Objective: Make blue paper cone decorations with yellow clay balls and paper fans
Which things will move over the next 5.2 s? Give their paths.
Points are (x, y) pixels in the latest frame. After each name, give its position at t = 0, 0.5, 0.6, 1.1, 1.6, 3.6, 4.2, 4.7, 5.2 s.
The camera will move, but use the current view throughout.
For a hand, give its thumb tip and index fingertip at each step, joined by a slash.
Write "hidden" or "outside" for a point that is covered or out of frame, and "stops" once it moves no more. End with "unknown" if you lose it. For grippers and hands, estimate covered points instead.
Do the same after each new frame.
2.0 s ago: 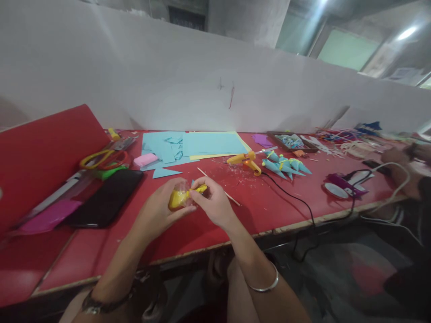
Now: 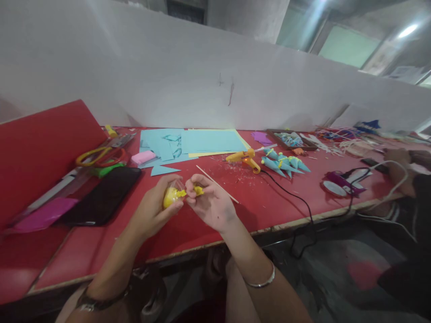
yellow clay packet: (171, 196) (170, 197) (170, 197) (169, 198) (168, 197) hidden (148, 198) stops
yellow clay ball: (199, 190) (198, 191) (197, 190) (198, 189) (198, 188) (170, 200) hidden hidden hidden
left hand: (180, 199)/(181, 182) (180, 198)/(181, 181) (180, 198)/(181, 181) (178, 199)/(181, 184) (179, 200)/(184, 187) (132, 181)/(161, 155) unknown
right hand: (202, 191)/(194, 183) (203, 189)/(190, 182) (201, 192)/(188, 181) (190, 197)/(181, 196) (183, 200)/(175, 202) (118, 275)/(108, 223) (130, 258)/(156, 175) (126, 283)/(156, 182) (160, 217)/(165, 175)

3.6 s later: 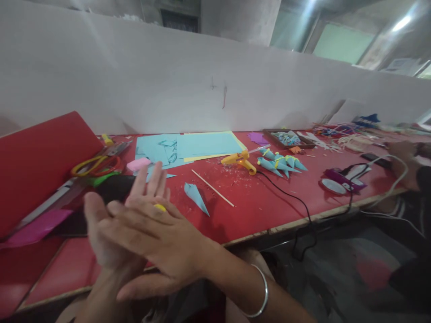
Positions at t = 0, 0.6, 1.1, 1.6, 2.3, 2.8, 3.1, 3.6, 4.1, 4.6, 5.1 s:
yellow clay ball: (160, 208) hidden hidden hidden (207, 174) (195, 182) (198, 181) (222, 170) (209, 170) (196, 179) (196, 178)
blue paper cone: (196, 196) (196, 196) (196, 196) (196, 196) (196, 196) (196, 196) (191, 187) (183, 173) (188, 189) (183, 199) (182, 196)
right hand: (103, 290)/(94, 236) (117, 271)/(144, 185) (113, 298)/(143, 191) (150, 226)/(154, 184) (206, 176)/(202, 171) (191, 187)/(189, 179) (194, 187)/(192, 178) (217, 173)/(219, 165) (212, 174)/(208, 164) (198, 181)/(194, 170) (201, 180)/(194, 170)

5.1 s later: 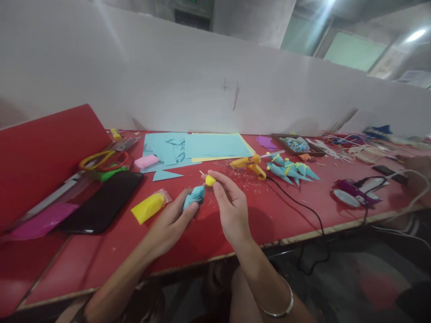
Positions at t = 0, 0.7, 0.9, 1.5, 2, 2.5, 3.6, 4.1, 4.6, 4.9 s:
yellow clay packet: (150, 207) (150, 207) (150, 207) (150, 207) (150, 207) (150, 207) (150, 207) (156, 205) (160, 203) (172, 204)
yellow clay ball: (210, 180) (206, 184) (205, 185) (201, 184) (202, 185) (200, 185) (184, 175) (207, 169) (192, 187) (189, 188)
blue paper cone: (194, 197) (194, 200) (194, 199) (190, 195) (191, 195) (189, 196) (180, 205) (199, 195) (200, 194) (202, 200)
left hand: (198, 202)/(201, 204) (199, 202)/(201, 204) (199, 202)/(201, 204) (191, 197)/(194, 204) (192, 198)/(195, 203) (192, 197)/(194, 200) (172, 183)/(190, 204) (176, 191)/(176, 189) (168, 203)/(163, 203) (180, 206)/(182, 191)
right hand: (215, 183)/(208, 172) (211, 186)/(202, 177) (212, 187)/(202, 177) (206, 193)/(196, 177) (208, 192)/(199, 173) (206, 195)/(193, 174) (185, 198)/(183, 185) (199, 189)/(202, 179) (201, 194)/(209, 177) (186, 202)/(180, 199)

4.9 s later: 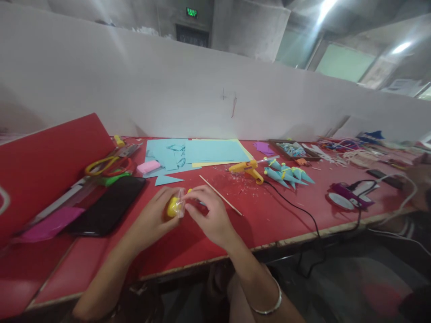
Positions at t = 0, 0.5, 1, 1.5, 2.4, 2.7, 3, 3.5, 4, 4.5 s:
yellow clay packet: (174, 206) (176, 211) (179, 213) (179, 211) (169, 203) (168, 204) (149, 211) stops
left hand: (182, 209)/(184, 194) (190, 212)/(184, 201) (187, 214)/(185, 202) (189, 212)/(185, 199) (181, 206)/(168, 194) (181, 201)/(173, 182) (193, 202)/(194, 200) (188, 196)/(187, 208) (193, 202)/(192, 201) (191, 201)/(189, 208)
right hand: (188, 204)/(182, 202) (188, 212)/(183, 209) (181, 217)/(181, 217) (189, 204)/(188, 206) (198, 195)/(198, 190) (193, 201)/(196, 194) (192, 206)/(186, 201) (191, 204)/(184, 199) (193, 204)/(186, 199) (191, 205)/(186, 203)

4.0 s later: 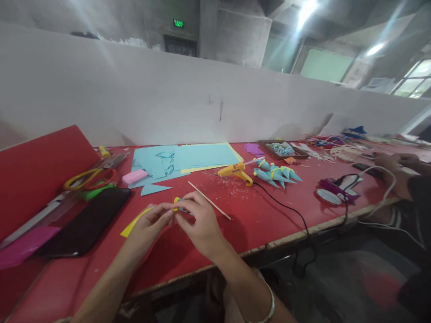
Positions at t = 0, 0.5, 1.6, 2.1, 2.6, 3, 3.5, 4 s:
small yellow clay piece: (176, 210) (177, 212) hidden hidden (174, 213) (181, 227) (192, 249) (202, 250)
left hand: (176, 211)/(178, 210) (175, 211)/(175, 218) (178, 214)/(175, 223) (177, 213)/(172, 225) (173, 211)/(167, 227) (168, 206)/(163, 218) (175, 210)/(171, 217) (172, 206)/(162, 230)
right hand: (177, 214)/(169, 209) (175, 216)/(169, 213) (173, 218)/(168, 215) (175, 215)/(170, 216) (174, 215)/(169, 216) (179, 208)/(175, 210) (193, 251)/(186, 254) (200, 254)/(192, 250)

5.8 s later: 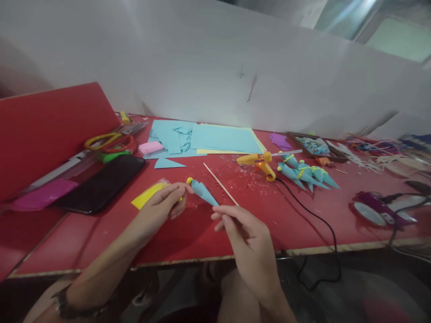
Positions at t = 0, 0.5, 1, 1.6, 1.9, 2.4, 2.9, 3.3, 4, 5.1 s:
yellow clay ball: (189, 180) (189, 180) (189, 180) (189, 180) (187, 179) (190, 142) (184, 152) (183, 151) (197, 156) (200, 154)
blue paper cone: (203, 192) (203, 192) (203, 192) (201, 191) (198, 188) (203, 152) (197, 164) (197, 165) (207, 174) (207, 178)
left hand: (184, 187)/(191, 193) (190, 193)/(195, 191) (189, 200)/(190, 207) (176, 188)/(182, 191) (182, 159)/(185, 165) (179, 136)/(184, 142) (212, 164)/(204, 165) (211, 164)/(206, 168) (217, 174)/(214, 172) (213, 171)/(213, 173)
right hand: (224, 215)/(211, 212) (222, 213)/(208, 208) (221, 216)/(207, 210) (214, 203)/(207, 196) (199, 199)/(206, 190) (204, 160)/(208, 167) (203, 174)/(197, 168) (222, 160)/(211, 154) (218, 164)/(211, 161) (214, 166)/(209, 166)

